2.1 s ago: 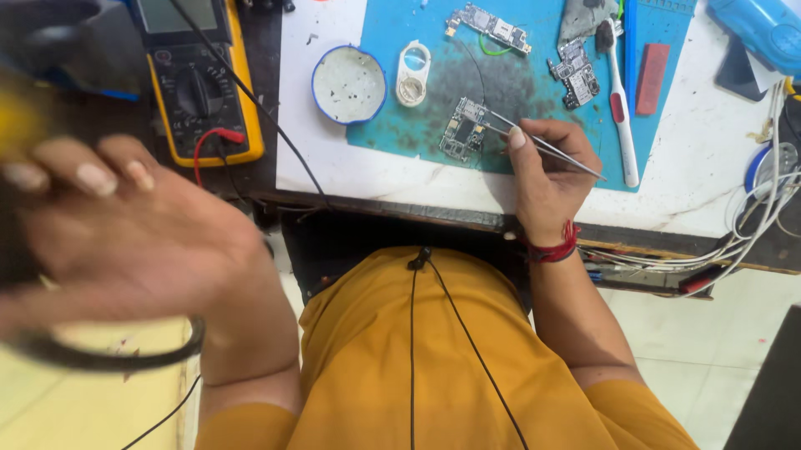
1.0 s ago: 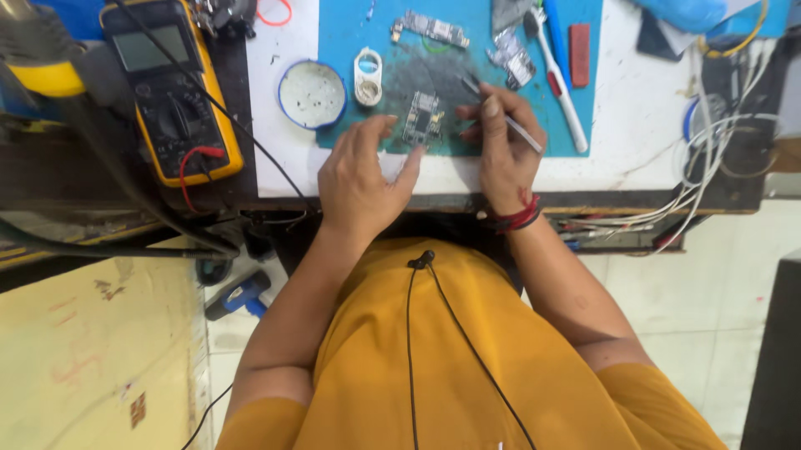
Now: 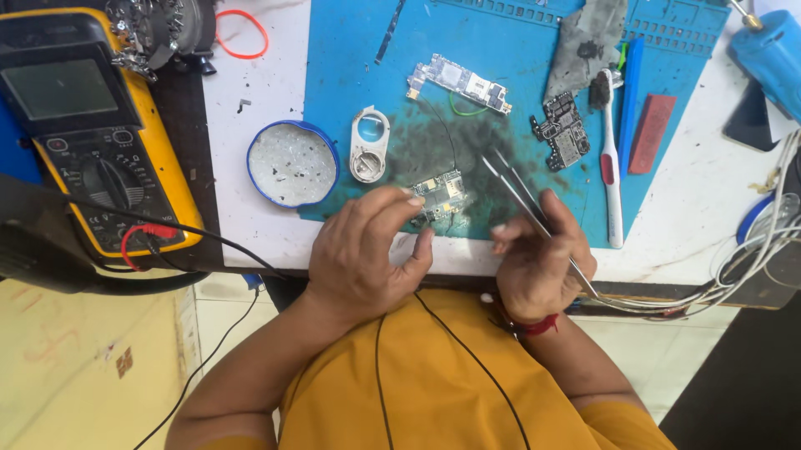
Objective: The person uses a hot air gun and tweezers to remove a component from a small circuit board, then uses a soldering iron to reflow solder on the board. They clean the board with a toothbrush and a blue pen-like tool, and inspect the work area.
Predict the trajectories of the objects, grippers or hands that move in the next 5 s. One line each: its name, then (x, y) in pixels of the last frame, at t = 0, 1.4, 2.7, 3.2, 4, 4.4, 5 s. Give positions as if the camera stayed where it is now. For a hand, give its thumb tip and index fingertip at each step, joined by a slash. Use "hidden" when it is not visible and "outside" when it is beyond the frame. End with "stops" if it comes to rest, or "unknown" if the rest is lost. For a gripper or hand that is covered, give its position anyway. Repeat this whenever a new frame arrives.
metal tweezers: (542, 225) (506, 202) (357, 214) (363, 216) (365, 218) (362, 208) (373, 206)
small square circuit board: (439, 196) (448, 187) (456, 196) stops
green soldering iron: hidden hidden hidden hidden (596, 291) (495, 219) (500, 274)
left hand: (426, 227)/(412, 198) (444, 261)/(436, 228) (410, 219)/(398, 199) (407, 222)/(398, 205) (411, 218)/(402, 201) (410, 211)/(400, 195) (414, 204)/(404, 193)
right hand: (568, 249)/(553, 200) (495, 225)/(506, 192) (624, 246)/(679, 222) unknown

